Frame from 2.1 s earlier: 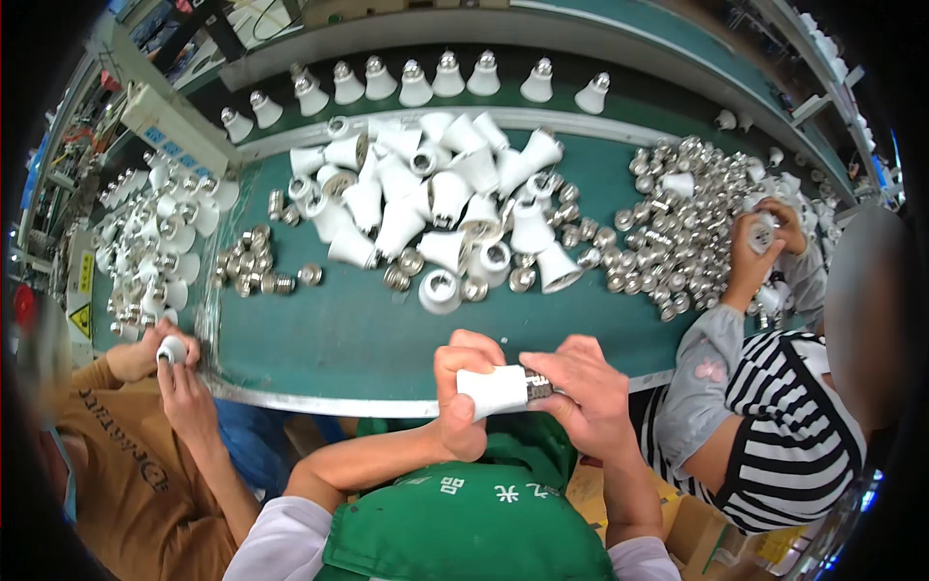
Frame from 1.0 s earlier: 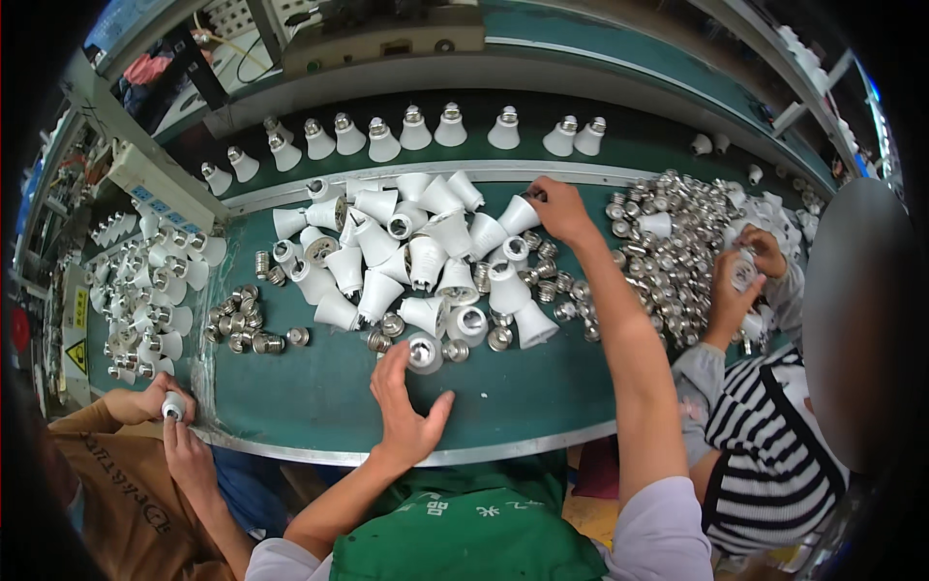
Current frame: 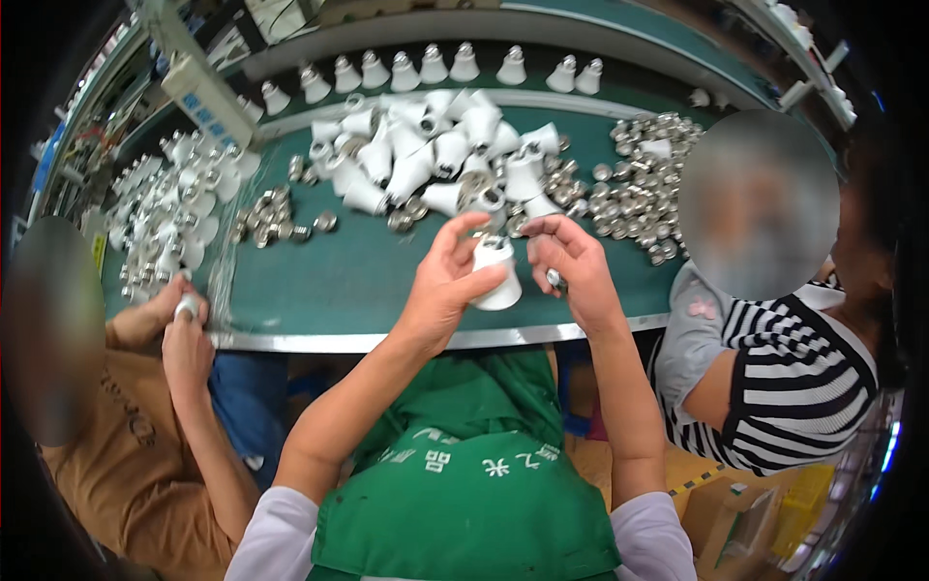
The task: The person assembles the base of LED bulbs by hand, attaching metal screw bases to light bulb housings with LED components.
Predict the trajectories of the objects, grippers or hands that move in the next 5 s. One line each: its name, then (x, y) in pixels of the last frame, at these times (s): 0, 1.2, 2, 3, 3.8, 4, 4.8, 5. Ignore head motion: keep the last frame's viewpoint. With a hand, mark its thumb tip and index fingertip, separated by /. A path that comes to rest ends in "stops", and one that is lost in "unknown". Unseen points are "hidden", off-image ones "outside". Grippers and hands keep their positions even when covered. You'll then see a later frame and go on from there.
white bulb housing: (495, 273) (486, 279) (490, 294) (489, 305) (467, 300) (462, 296) (474, 288) (485, 288)
metal screw base: (556, 279) hidden hidden (546, 322) (543, 286) (538, 276) (519, 283) (515, 291)
left hand: (505, 270)/(486, 220) (490, 311)/(482, 270) (491, 333)/(486, 280) (479, 334)/(483, 283) (448, 297)/(465, 286) (457, 312)/(452, 278) (503, 305)/(489, 276) (476, 287)/(480, 272)
right hand: (534, 242)/(528, 234) (538, 295)/(535, 289) (528, 318)/(531, 312) (529, 324)/(531, 320) (551, 316)/(560, 267) (542, 304)/(544, 273) (539, 311)/(539, 276) (527, 323)/(528, 286)

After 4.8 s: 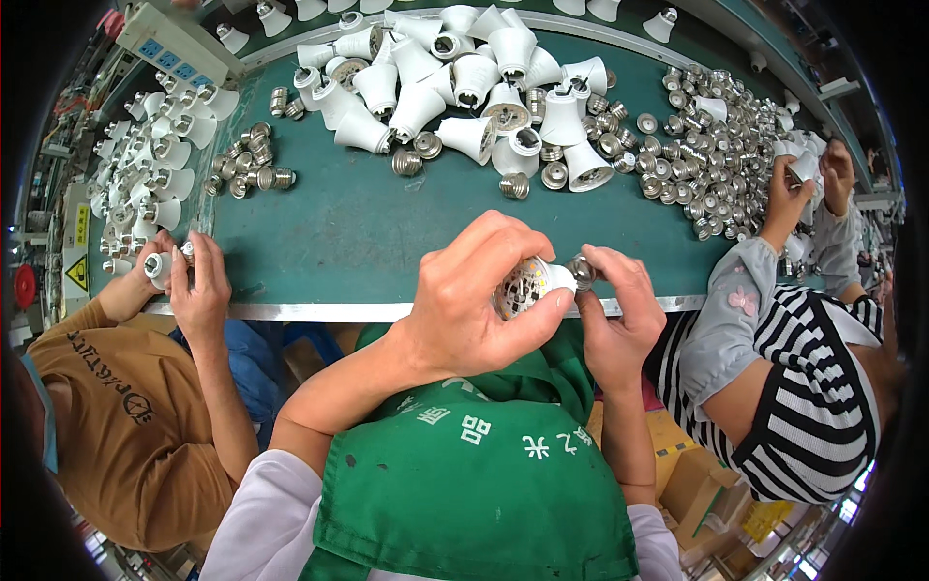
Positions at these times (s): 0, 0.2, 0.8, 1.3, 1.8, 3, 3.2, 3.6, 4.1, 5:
white bulb housing: (533, 288) (539, 273) (504, 300) (632, 29) hidden (623, 12) stops
metal screw base: (582, 270) (577, 283) (552, 317) (682, 43) hidden outside stops
white bulb housing: (517, 153) (517, 153) (517, 153) (517, 153) (516, 164) (475, 251) (493, 271) (496, 298) (501, 307) (515, 316)
metal screw base: hidden hidden hidden hidden hidden (569, 226) (578, 281) (617, 312) hidden hidden
left hand: (554, 291)/(541, 252) (521, 261)/(525, 239) (480, 270)/(509, 277) (513, 195)/(472, 128) (526, 213)/(527, 160) (500, 279)/(481, 223) (512, 303)/(506, 241) (512, 331)/(522, 277) (504, 332)/(481, 305) (535, 346)/(523, 289)
right hand: (584, 285)/(594, 248) (570, 298)/(581, 259) (534, 342)/(559, 295) (679, 103)/(692, 73) (633, 1)/outside (584, 230)/(574, 200) (542, 279)/(546, 260) (571, 295)/(577, 293) (522, 360)/(524, 352) (552, 315)/(549, 321)

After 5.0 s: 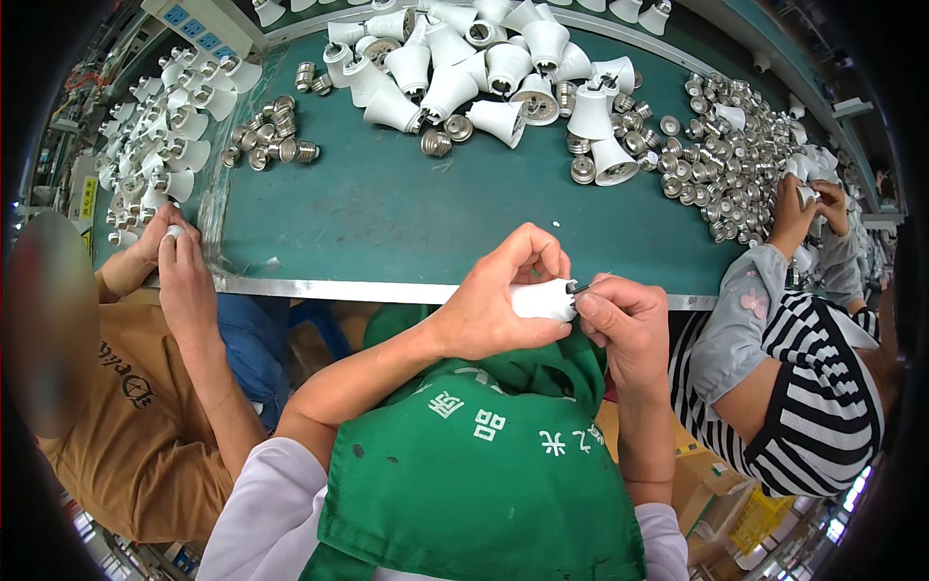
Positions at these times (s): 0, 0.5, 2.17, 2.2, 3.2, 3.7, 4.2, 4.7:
white bulb housing: (543, 301) (569, 290) (561, 278) (558, 273) (561, 296) (552, 281) (553, 289) (550, 303)
metal screw base: hidden hidden (639, 314) (648, 305) (606, 291) (600, 305) (597, 309) (593, 322)
left hand: (561, 332)/(552, 274) (558, 328)/(560, 263) (539, 303)/(549, 243) (538, 299)/(547, 239) (559, 321)/(572, 260) (533, 269)/(553, 244) (539, 278)/(553, 256) (532, 279)/(549, 278)
right hand: (581, 300)/(576, 307) (606, 278)/(607, 287) (612, 301)/(618, 285) (619, 298)/(627, 277) (598, 298)/(611, 265) (583, 330)/(602, 285) (583, 328)/(603, 284) (574, 340)/(595, 296)

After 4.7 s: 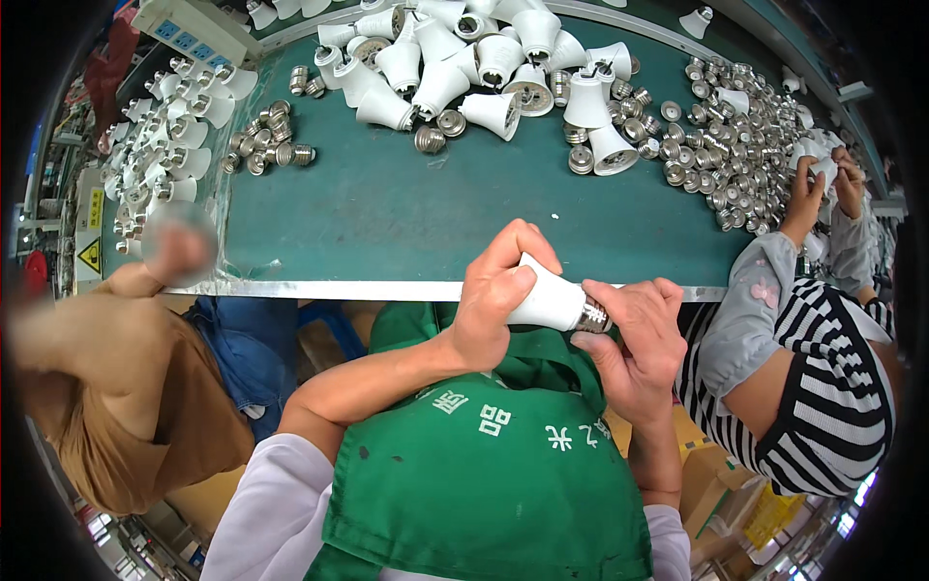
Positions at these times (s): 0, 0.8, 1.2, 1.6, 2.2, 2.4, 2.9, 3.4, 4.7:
metal screw base: (594, 317) (586, 317) (597, 297) (604, 296) (606, 305) (605, 310) (597, 295) (603, 311) (583, 301)
left hand: (526, 273)/(547, 272) (527, 272)/(544, 273) (514, 269)/(540, 254) (525, 298)/(545, 269) (534, 318)/(560, 285) (532, 322)/(557, 290) (525, 297)/(548, 279) (529, 310)/(553, 288) (505, 258)/(535, 259)
right hand: (574, 336)/(594, 290) (571, 342)/(591, 291) (581, 322)/(588, 277) (590, 308)/(594, 275) (592, 320)/(601, 285) (584, 328)/(600, 289) (589, 308)/(593, 280) (581, 321)/(597, 287) (572, 322)/(591, 285)

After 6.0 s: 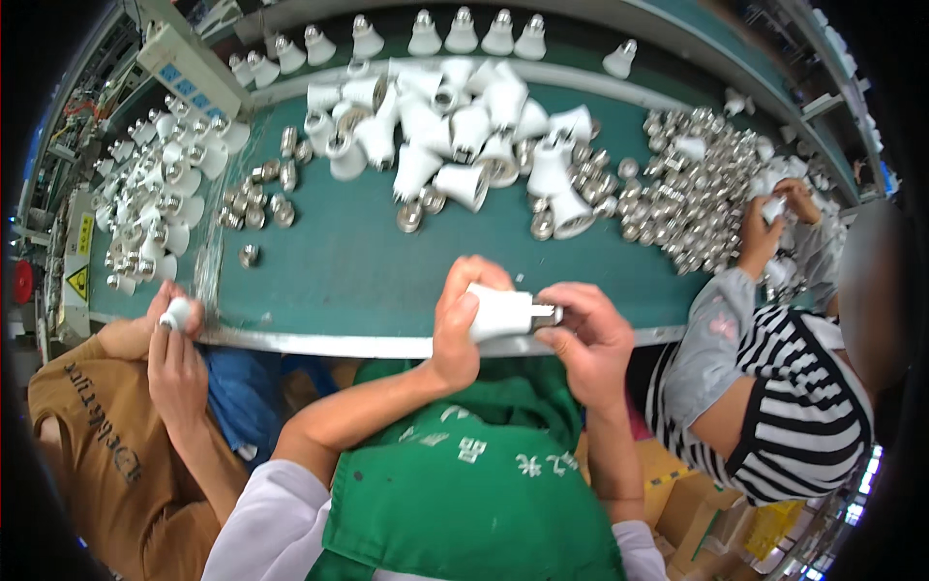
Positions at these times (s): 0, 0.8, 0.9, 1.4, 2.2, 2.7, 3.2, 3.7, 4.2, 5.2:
white bulb housing: (499, 312) (585, 66) (589, 51) stops
metal screw base: (546, 314) (604, 52) (606, 35) stops
white bulb housing: (569, 215) (569, 215) (569, 215) (560, 201) (528, 290) (511, 319) (516, 333) (506, 332) (527, 322) (530, 321)
metal screw base: hidden hidden hidden (587, 198) (579, 305) (568, 330) hidden hidden hidden (588, 354)
left hand: (473, 298)/(492, 293) (485, 278)/(481, 252) (501, 267)/(499, 243) (557, 236)/(575, 208) (503, 318)/(507, 245) (478, 276)/(537, 282) (510, 322)/(541, 314) (500, 311)/(544, 325) (521, 347)/(531, 295) (538, 337)/(534, 293)
right hand: (537, 332)/(549, 294) (587, 36)/(593, 22) (591, 51)/(598, 38) (592, 218)/(594, 186) (530, 309)/(542, 259) (526, 350)/(520, 298) (555, 331)/(566, 325) (539, 372)/(539, 353) (567, 342)/(565, 336) (580, 327)/(573, 330)

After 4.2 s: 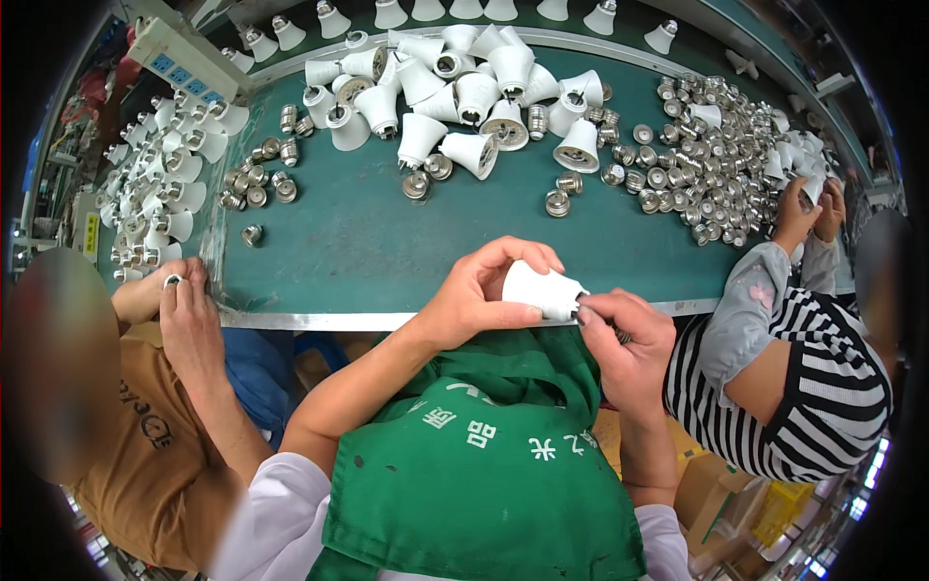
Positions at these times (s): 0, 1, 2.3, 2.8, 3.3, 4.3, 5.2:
white bulb housing: (543, 292) (546, 291) (549, 296) (549, 298) (531, 277) (548, 323) (525, 301)
metal screw base: hidden (607, 326) hidden (621, 330) (656, 295) (585, 302) (573, 318)
left hand: (537, 318)/(546, 263) (555, 308)/(550, 262) (535, 332)/(542, 263) (534, 338)/(540, 263) (520, 313)/(519, 247) (544, 350)/(558, 303) (517, 306)/(526, 277)
right hand: (585, 313)/(583, 307) (599, 297)/(591, 300) (589, 307)/(590, 302) (587, 307)/(592, 306) (629, 305)/(650, 258) (576, 307)/(581, 275) (563, 337)/(580, 296)

